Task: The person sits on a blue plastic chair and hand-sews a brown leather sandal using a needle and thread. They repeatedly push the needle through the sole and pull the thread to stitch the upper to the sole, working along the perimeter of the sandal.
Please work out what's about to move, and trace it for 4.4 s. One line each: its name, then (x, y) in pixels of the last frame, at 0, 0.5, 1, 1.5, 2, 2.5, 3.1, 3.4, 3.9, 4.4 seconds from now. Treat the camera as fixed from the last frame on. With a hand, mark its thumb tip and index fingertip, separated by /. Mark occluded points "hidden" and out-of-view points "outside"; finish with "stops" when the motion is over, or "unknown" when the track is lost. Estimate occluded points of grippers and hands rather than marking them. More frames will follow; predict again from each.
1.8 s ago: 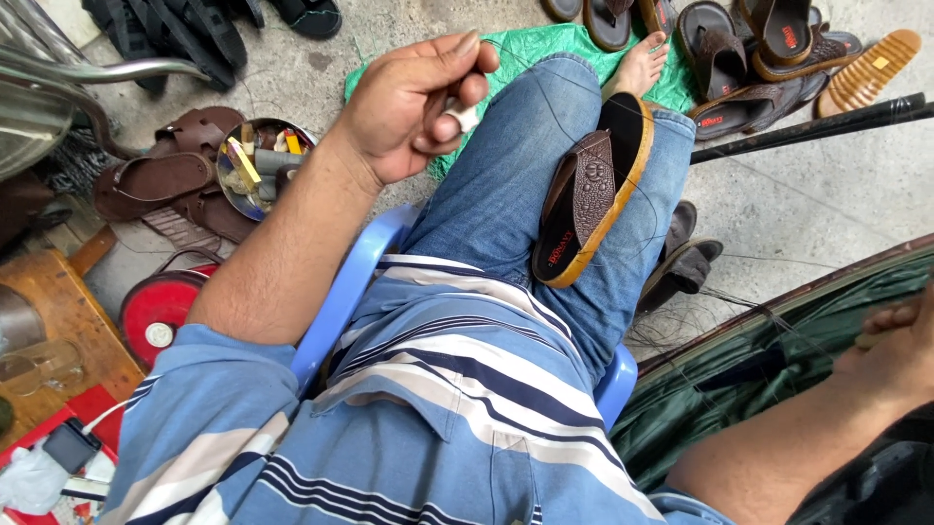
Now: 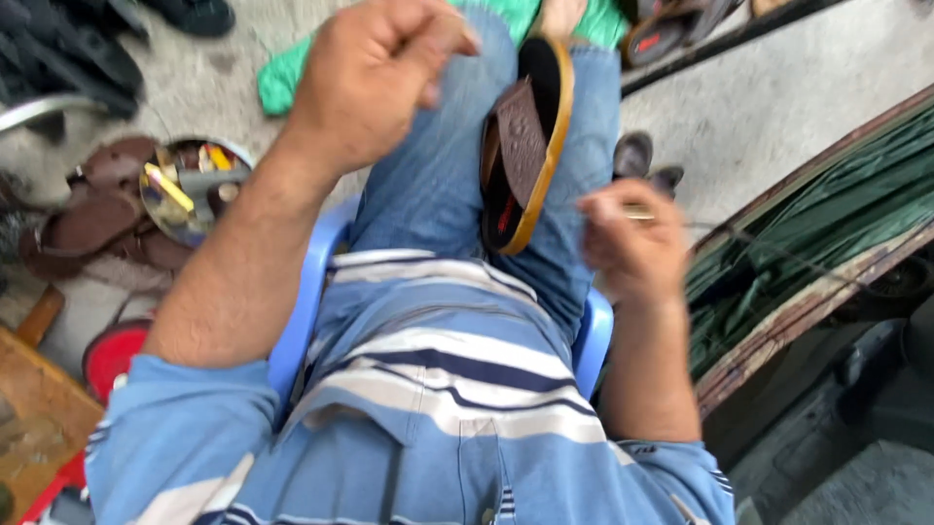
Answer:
sewing awl needle with brass handle: (630, 213) (600, 216) (572, 220) (546, 222) (532, 217) (532, 216) (537, 209) (533, 210) (580, 233) (632, 194)
thin black sewing thread: hidden hidden (458, 184) (499, 211) (409, 203) (502, 231) (531, 224) (521, 212) (537, 223) (507, 211)
left hand: (454, 19)/(475, 48) (543, 258)/(566, 174) (296, 86)/(367, 72) (479, 220)/(472, 207) (514, 231)/(513, 221) (517, 230)/(523, 222) (529, 231)/(539, 222) (505, 221)/(546, 192) (499, 227)/(530, 188) (493, 193)/(498, 183)

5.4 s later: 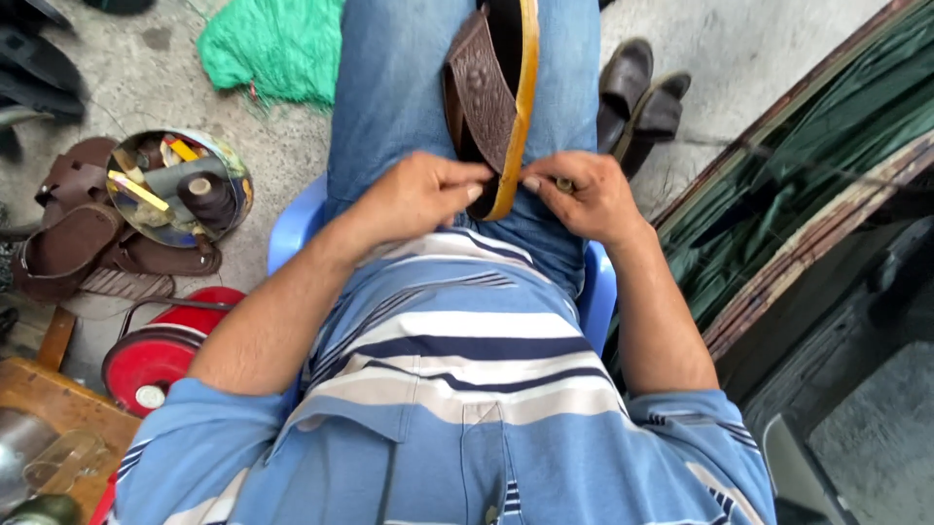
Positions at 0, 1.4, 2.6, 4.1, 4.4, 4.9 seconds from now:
sewing awl needle with brass handle: (560, 182) (516, 169) (511, 171) (589, 177) (561, 169) (556, 161)
thin black sewing thread: hidden hidden (359, 169) (515, 166) (513, 163) (507, 157)
left hand: (476, 194)/(495, 173) (501, 190)/(507, 183) (495, 186)/(504, 156) (508, 167)/(512, 158) (507, 173)/(513, 160) (502, 166)/(509, 152)
right hand: (525, 180)/(524, 174) (542, 191)/(512, 166) (523, 188)/(513, 170) (539, 190)/(548, 138) (511, 164)/(513, 148) (507, 155)/(513, 146)

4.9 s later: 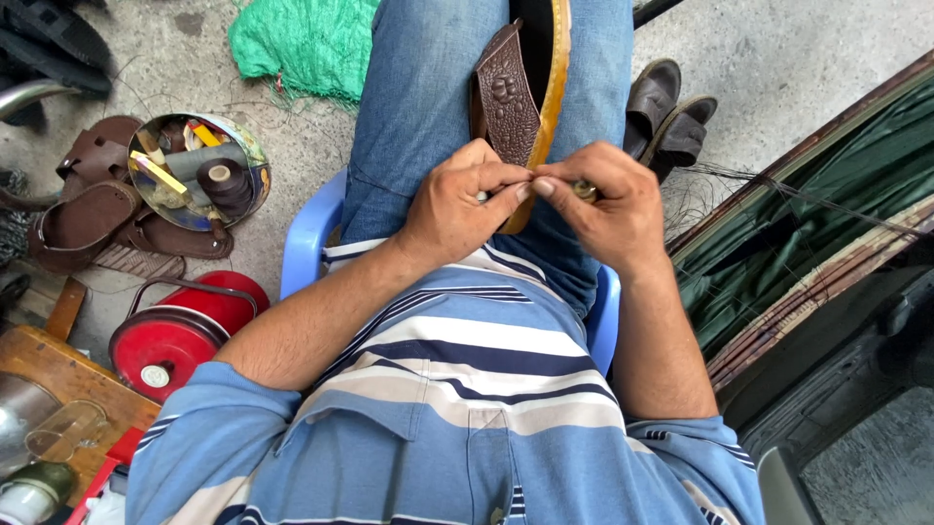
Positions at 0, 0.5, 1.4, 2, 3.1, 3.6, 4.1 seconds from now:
sewing awl needle with brass handle: (581, 188) (587, 198) (587, 201) (587, 202) (569, 174) (533, 186) (539, 185)
thin black sewing thread: (531, 178) (506, 191) (505, 187) (537, 191) (493, 193) (393, 193) (393, 193)
left hand: (526, 186)/(534, 174) (480, 215)/(488, 175) (468, 199)/(483, 187) (506, 228)/(496, 169) (504, 218)/(475, 138) (520, 219)/(516, 160) (529, 216)/(535, 161)
right hand: (533, 178)/(539, 169) (547, 196)/(530, 189) (753, 151)/(719, 129) (545, 189)/(543, 186) (561, 216)/(575, 171) (561, 205)/(538, 187) (569, 213)/(546, 190)

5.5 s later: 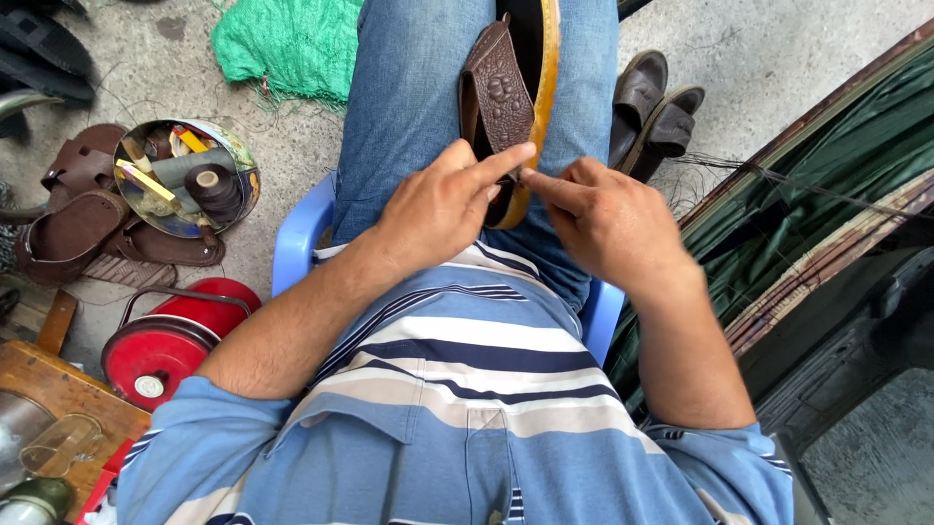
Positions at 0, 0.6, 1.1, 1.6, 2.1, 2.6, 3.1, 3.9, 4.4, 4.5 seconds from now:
brown leather sandal with yellow sole: (511, 105) (511, 101) (508, 102) (507, 106) (504, 102) (507, 105) (510, 107) (531, 99) (521, 96) (517, 105)
sewing awl needle with brass handle: (520, 175) (577, 190) (630, 192) (603, 192) (577, 191) (563, 249) (526, 182) (547, 183) (538, 181) (538, 176)
thin black sewing thread: (508, 178) (529, 180) (550, 189) (556, 188) (522, 184) hidden hidden hidden hidden hidden
left hand: (491, 191)/(525, 153) (520, 190)/(526, 179) (503, 219)/(512, 209) (466, 199)/(476, 172) (498, 230)/(481, 155) (420, 196)/(439, 200) (497, 209)/(485, 134) (526, 203)/(556, 151) (534, 203)/(548, 138) (508, 195)/(518, 159)
right hand: (553, 209)/(531, 182) (539, 191)/(531, 175) (597, 206)/(581, 192) (653, 215)/(611, 159) (537, 189)/(534, 181) (525, 243)/(518, 225) (545, 206)/(533, 182) (567, 194)/(546, 179) (542, 190)/(539, 178) (549, 194)/(544, 181)

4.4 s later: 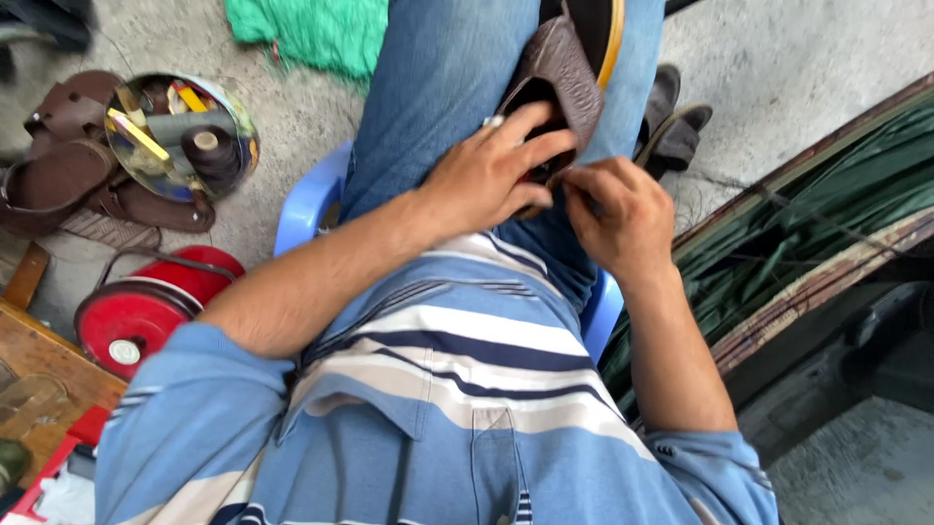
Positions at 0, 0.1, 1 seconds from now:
left hand: (558, 199)/(583, 136) (534, 189)/(549, 153) (534, 183)/(557, 165)

